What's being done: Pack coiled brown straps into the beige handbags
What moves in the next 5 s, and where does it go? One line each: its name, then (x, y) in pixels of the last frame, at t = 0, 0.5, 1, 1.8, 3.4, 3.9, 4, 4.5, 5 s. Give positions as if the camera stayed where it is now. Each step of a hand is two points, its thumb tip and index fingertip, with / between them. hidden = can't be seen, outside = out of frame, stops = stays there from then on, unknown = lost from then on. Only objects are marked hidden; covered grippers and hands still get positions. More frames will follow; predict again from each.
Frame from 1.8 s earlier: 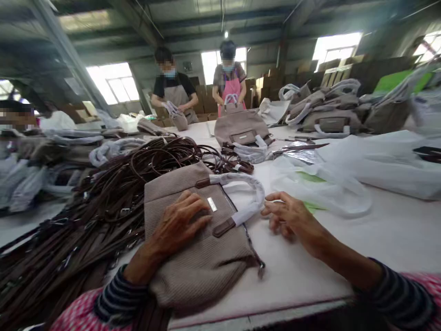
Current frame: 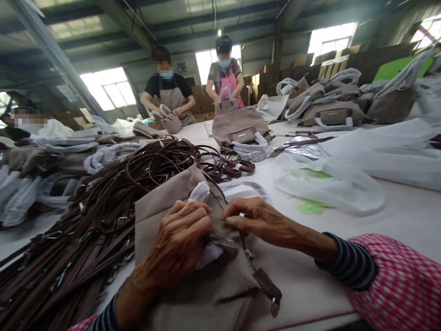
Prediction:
beige corduroy handbag: (200, 257) (212, 273) (211, 274) (208, 279) (202, 266) (195, 259) (196, 259) (201, 261) (204, 275)
left hand: (205, 228)/(209, 241) (198, 239)/(202, 256) (202, 238)/(204, 257) (200, 249)/(202, 263) (200, 248)/(207, 252) (199, 248)/(205, 254) unknown
right hand: (226, 225)/(225, 228) (223, 249)/(232, 240) (207, 212)/(210, 214) (200, 206)/(200, 207) (221, 246)/(220, 250) (306, 209)/(300, 213) (325, 212)/(317, 214) (333, 202)/(330, 207) (296, 201)/(300, 207)

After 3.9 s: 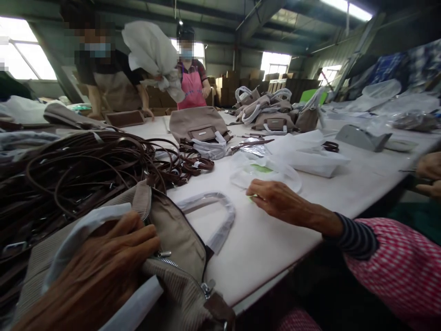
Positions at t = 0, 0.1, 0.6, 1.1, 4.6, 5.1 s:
beige corduroy handbag: (138, 271) (139, 271) (145, 272) (146, 286) hidden hidden
right hand: (252, 199)/(249, 203) (266, 200)/(261, 202) (272, 191)/(271, 195) (243, 192)/(247, 198) (251, 153)/(257, 156) (291, 221)/(303, 226)

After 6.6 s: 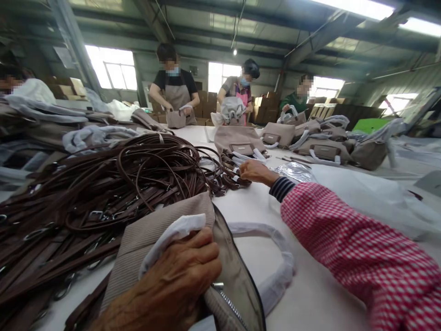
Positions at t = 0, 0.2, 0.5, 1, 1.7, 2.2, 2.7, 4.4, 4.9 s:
beige corduroy handbag: (183, 280) (187, 275) (182, 288) (188, 302) (185, 293) (190, 286) (191, 282) outside outside
coiled brown strap: (236, 178) (235, 177) (257, 194) (299, 288) (298, 286) (298, 286) (298, 286) outside outside
left hand: (205, 287)/(209, 297) (200, 285)/(213, 292) (207, 281)/(207, 291) (212, 280)/(205, 292) (210, 283)/(207, 295) (212, 276)/(219, 282) (210, 276)/(222, 276) unknown
right hand: (244, 177)/(244, 179) (240, 178)/(241, 179) (268, 211)/(269, 215) (311, 276)/(320, 285) (254, 218)/(256, 221) (245, 211)/(234, 207) (264, 217)/(248, 212) (240, 276)/(237, 284) (235, 278)/(227, 277)

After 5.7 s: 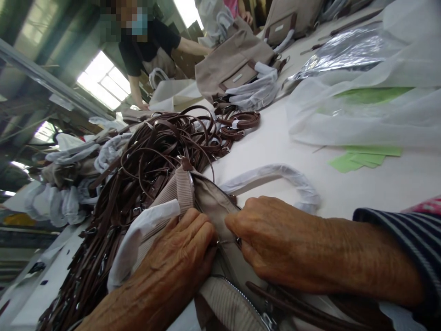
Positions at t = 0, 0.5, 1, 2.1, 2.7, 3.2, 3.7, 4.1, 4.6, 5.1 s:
beige corduroy handbag: (200, 276) (199, 277) (195, 279) (198, 328) (193, 327) (197, 323) (195, 322) (194, 322) (193, 321) (186, 328)
coiled brown strap: (338, 314) (335, 317) (342, 324) (348, 326) (325, 317) (328, 321) (322, 327) (318, 326) (299, 318) (278, 314)
thin white string fastener: hidden hidden hidden (323, 328) (306, 323) (314, 325) (304, 330) (303, 326) hidden hidden
left hand: (196, 257)/(211, 252) (204, 266)/(217, 256) (183, 306)/(198, 269) (197, 243)/(193, 257) (200, 236)/(192, 253) (200, 236)/(192, 252) (199, 236)/(192, 253) (198, 236)/(191, 254) (199, 237)/(194, 253) (191, 257)/(195, 254)
right hand: (249, 253)/(254, 256) (245, 252)/(254, 258) (242, 254)/(248, 260) (246, 254)/(247, 263) (236, 251)/(238, 256) (237, 251)/(239, 256) (234, 252)/(237, 258) (234, 252)/(237, 258) (220, 256)/(220, 264) (212, 264)/(205, 269)

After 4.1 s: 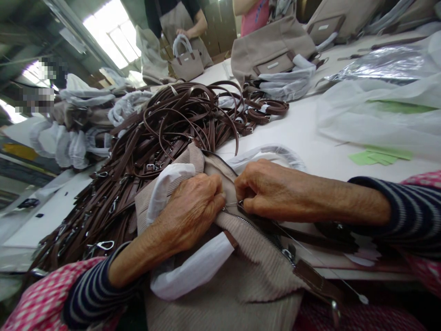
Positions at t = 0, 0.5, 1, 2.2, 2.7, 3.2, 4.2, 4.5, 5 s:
beige corduroy handbag: (217, 248) (215, 248) (209, 252) (206, 236) (205, 228) (204, 229) (202, 224) (191, 202) (195, 190)
coiled brown strap: (342, 239) (330, 233) (312, 230) (308, 230) (297, 226) (295, 220) stops
thin white string fastener: (314, 256) hidden hidden (220, 182) (231, 184) (236, 174) (223, 172) hidden hidden
left hand: (221, 192)/(213, 204) (221, 193)/(214, 205) (213, 206)/(218, 204) (217, 179)/(214, 177) (229, 190)/(230, 194) (226, 178)/(228, 185) (222, 176)/(228, 186) (223, 174)/(230, 184) (223, 176)/(230, 181)
right hand: (258, 205)/(263, 207) (244, 206)/(245, 211) (236, 211)/(228, 214) (222, 192)/(227, 193) (229, 182)/(233, 185) (246, 171)/(257, 174) (215, 169)/(226, 173) (206, 166)/(222, 174) (217, 166)/(226, 171)

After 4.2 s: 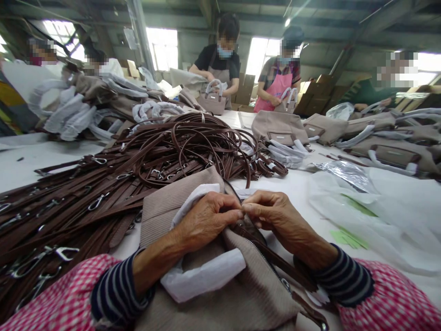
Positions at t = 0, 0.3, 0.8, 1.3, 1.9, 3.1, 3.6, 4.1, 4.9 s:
beige corduroy handbag: (210, 259) (209, 231) (213, 220) (214, 255) (213, 269) (220, 255) (216, 252) (208, 264) (215, 238)
left hand: (241, 215)/(242, 225) (242, 213)/(241, 223) (239, 214)/(237, 219) (241, 211)/(237, 224) (217, 235)/(218, 240) (208, 220)/(212, 233) (210, 218)/(216, 225) (212, 217)/(212, 230) (208, 211)/(211, 227)
right hand: (241, 207)/(245, 213) (242, 204)/(245, 214) (249, 207)/(246, 212) (243, 205)/(249, 214) (239, 237)/(220, 233) unknown

